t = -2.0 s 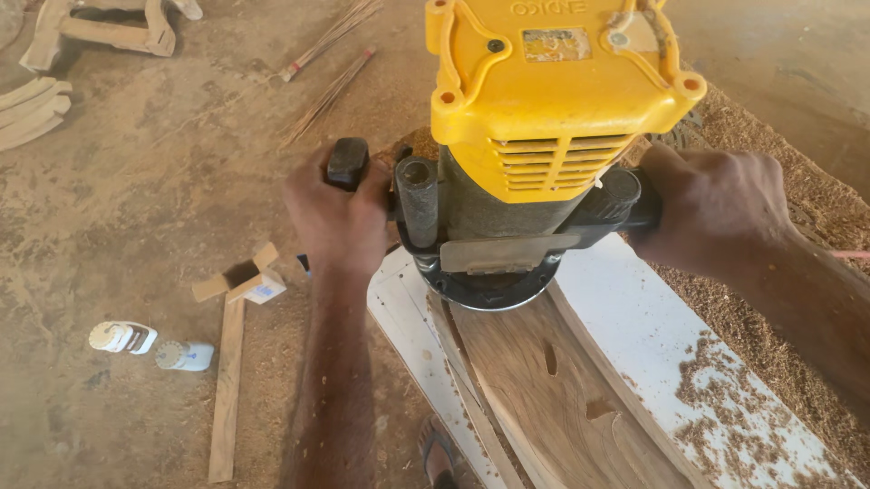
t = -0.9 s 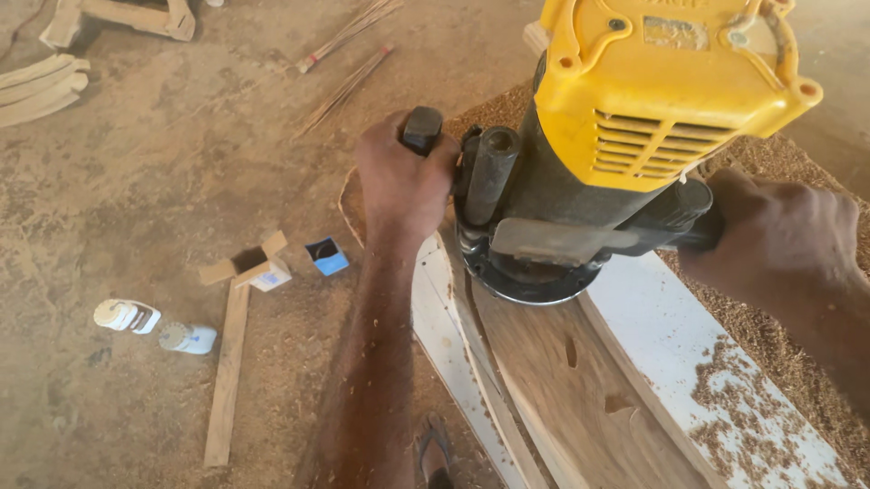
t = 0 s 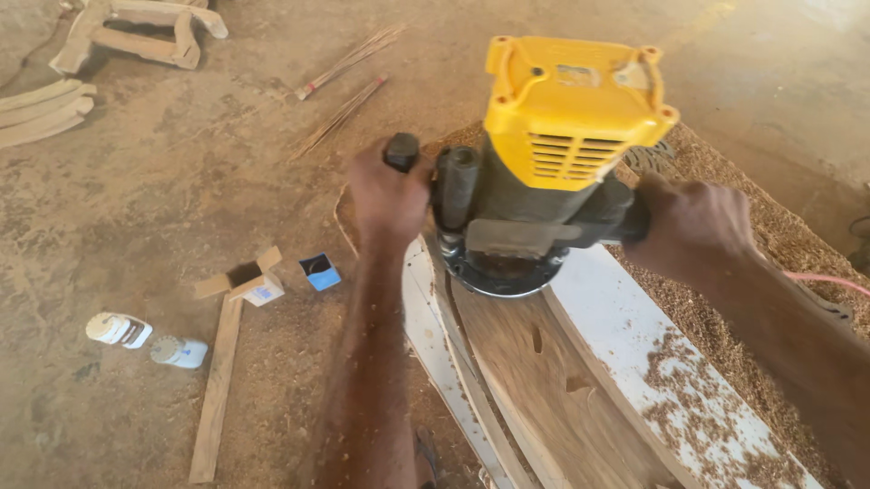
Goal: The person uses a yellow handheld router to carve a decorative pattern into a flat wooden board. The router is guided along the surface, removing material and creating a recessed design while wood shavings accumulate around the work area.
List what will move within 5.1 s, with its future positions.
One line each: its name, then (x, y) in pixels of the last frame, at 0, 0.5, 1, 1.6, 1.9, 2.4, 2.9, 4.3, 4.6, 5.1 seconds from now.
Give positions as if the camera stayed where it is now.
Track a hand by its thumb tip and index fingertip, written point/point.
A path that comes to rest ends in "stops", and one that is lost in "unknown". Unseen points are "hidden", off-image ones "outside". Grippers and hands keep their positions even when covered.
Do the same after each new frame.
yellow handheld wood router: (544, 170) (542, 148) (541, 156) (521, 150) (514, 152) (534, 144) (518, 147) (534, 146) (548, 160) (543, 162)
left hand: (422, 159)/(416, 166) (421, 138)/(416, 142) (435, 138)/(424, 146) (411, 145)/(405, 153) (405, 145)/(399, 154) (412, 141)/(404, 144) (395, 140)/(385, 146) (412, 141)/(405, 145) (420, 150)/(410, 158) (418, 152)/(409, 161)
right hand: (634, 219)/(647, 220) (628, 199)/(642, 204) (628, 209)/(642, 207) (616, 199)/(628, 199) (617, 208)/(619, 191) (615, 194)/(630, 192) (607, 197)/(619, 193) (623, 197)/(634, 197) (638, 213)/(649, 209) (629, 204)/(646, 211)

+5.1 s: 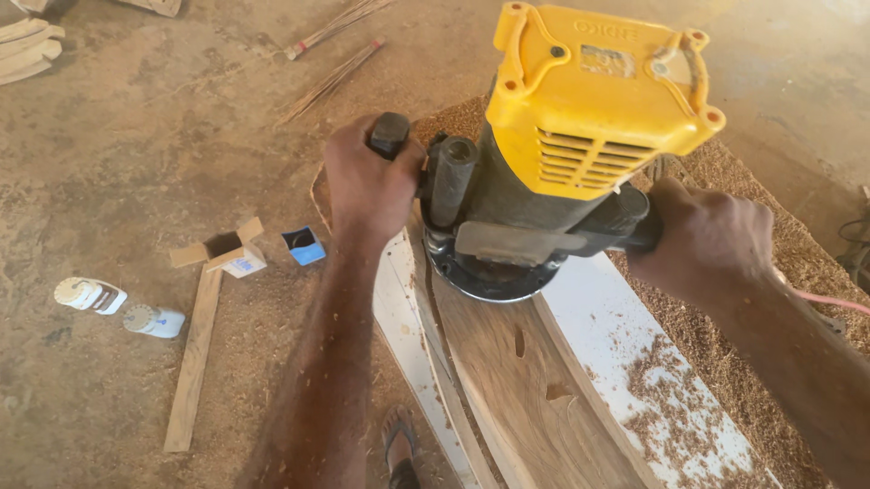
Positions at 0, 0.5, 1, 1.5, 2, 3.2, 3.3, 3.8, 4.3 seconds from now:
yellow handheld wood router: (552, 164) (544, 150) (516, 149) (487, 162) (475, 192) (493, 246) (490, 246) (483, 251) (471, 270)
left hand: (410, 145)/(398, 155) (399, 140)/(388, 148) (360, 143)/(352, 152) (326, 172)/(317, 191) (305, 204)/(295, 229) (320, 251)/(312, 277) (312, 248)/(306, 277) (297, 270)/(288, 301) (282, 283)/(274, 314)
right hand: (642, 216)/(659, 225) (629, 214)/(643, 208) (599, 208)/(605, 188) (579, 203)/(568, 169) (570, 216)/(578, 207) (603, 248)/(596, 217) (609, 248)/(600, 222) (599, 246)/(611, 232) (572, 240)/(571, 203)

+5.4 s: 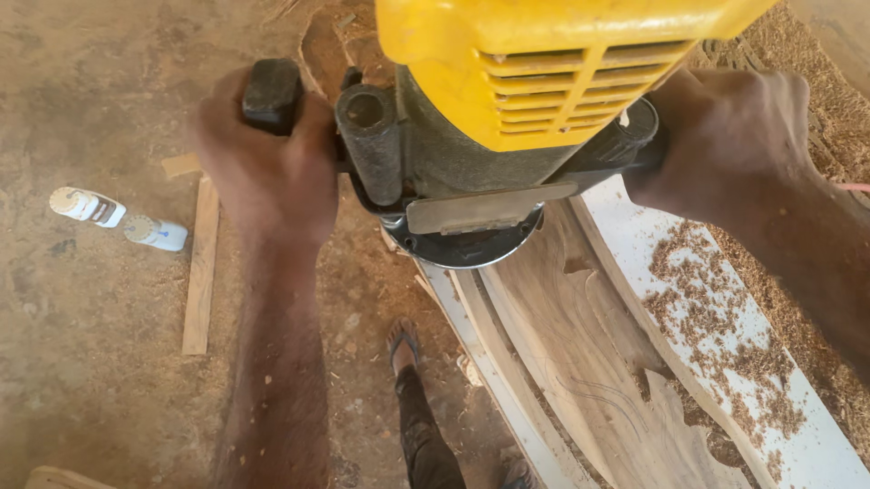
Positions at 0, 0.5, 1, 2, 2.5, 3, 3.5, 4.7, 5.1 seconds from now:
yellow handheld wood router: (510, 120) (530, 117) (547, 130) (546, 138) (535, 128) (522, 118) (509, 115) (520, 101) (551, 117)
left hand: (308, 106)/(290, 110) (327, 85)/(311, 112) (353, 70)/(335, 104) (408, 64)/(328, 14) (360, 82)/(332, 67) (327, 82)/(318, 111) (316, 97)/(303, 137) (339, 83)/(331, 111) (360, 74)/(358, 96)
right hand: (636, 126)/(640, 102) (655, 155)/(670, 139) (681, 181)/(710, 195) (676, 198)/(717, 211) (662, 173)/(694, 162) (642, 149)/(676, 131) (634, 145)/(665, 106) (656, 150)/(679, 145) (683, 168)/(707, 185)

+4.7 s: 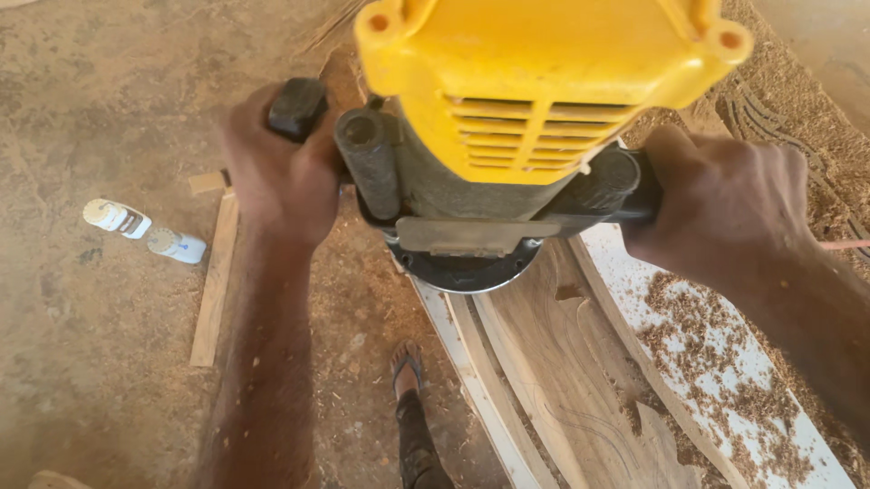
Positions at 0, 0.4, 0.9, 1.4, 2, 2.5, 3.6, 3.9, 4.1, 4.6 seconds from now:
yellow handheld wood router: (503, 136) (532, 152) (506, 137) (470, 134) (460, 134) (456, 122) (505, 94) (513, 92) (510, 96) (490, 122)
left hand: (331, 116)/(323, 140) (352, 108)/(349, 127) (331, 124)/(326, 139) (303, 130)/(292, 169) (313, 124)/(306, 172) (308, 116)/(298, 156) (342, 77)/(336, 86) (337, 72)/(323, 90) (329, 76)/(322, 94) (299, 134)/(290, 168)
right hand: (641, 186)/(663, 181) (666, 204)/(690, 222) (625, 177)/(637, 147) (610, 141)/(623, 124) (608, 129)/(616, 115) (606, 131)/(619, 123) (631, 156)/(651, 169) (631, 159)/(656, 173) (620, 158)/(645, 152) (609, 134)/(605, 106)

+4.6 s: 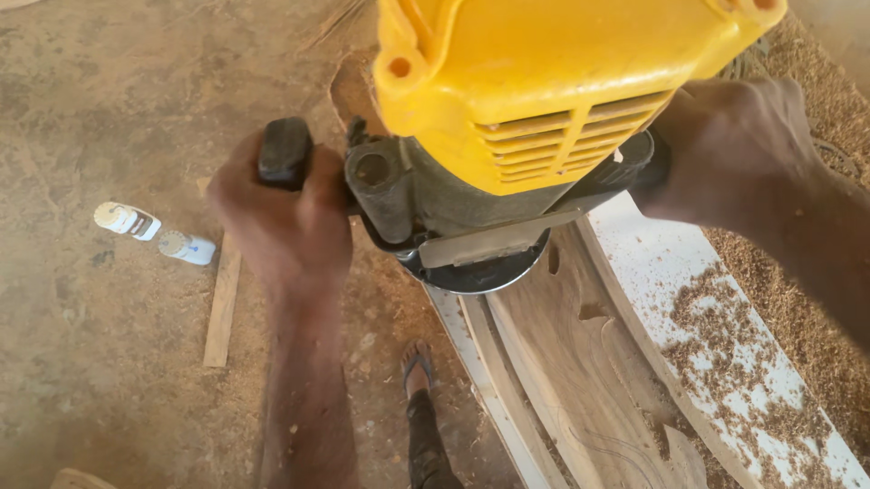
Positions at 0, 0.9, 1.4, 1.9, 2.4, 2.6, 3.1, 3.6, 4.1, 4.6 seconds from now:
yellow handheld wood router: (519, 141) (479, 149) (467, 154) (477, 155) (485, 151) (486, 152) (496, 151) (499, 145) (508, 145) (520, 144)
left hand: (318, 158)/(310, 194) (340, 161)/(330, 210) (361, 180)/(338, 213) (351, 170)/(330, 220) (341, 178)/(337, 220) (337, 180)/(337, 212) (339, 175)/(335, 220) (340, 171)/(333, 208) (347, 163)/(344, 193) (358, 153)/(355, 177)
right hand: (643, 149)/(640, 120) (624, 133)/(626, 118) (619, 132)/(616, 123) (632, 136)/(625, 127) (637, 148)/(641, 131) (632, 142)/(640, 129) (637, 143)/(647, 128) (645, 134)/(655, 132) (649, 145)/(643, 125) (658, 144)/(652, 128)

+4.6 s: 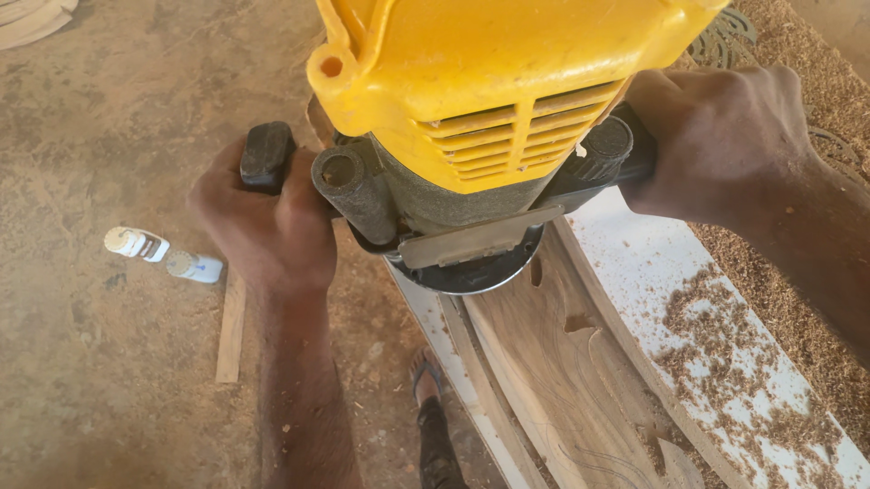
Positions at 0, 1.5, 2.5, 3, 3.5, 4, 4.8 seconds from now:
yellow handheld wood router: (483, 136) (500, 78) (541, 33) (543, 50) (519, 87) (531, 95) (539, 65)
left hand: (298, 157)/(299, 184) (329, 94)/(324, 110) (383, 43)/(371, 37) (373, 60)/(364, 60) (337, 94)/(332, 116) (344, 107)/(342, 120) (357, 79)/(349, 84)
right hand: (643, 127)/(635, 109) (640, 106)/(657, 92) (662, 106)/(679, 77) (654, 120)/(677, 88) (625, 123)/(630, 95) (634, 127)/(634, 99) (651, 123)/(663, 91)

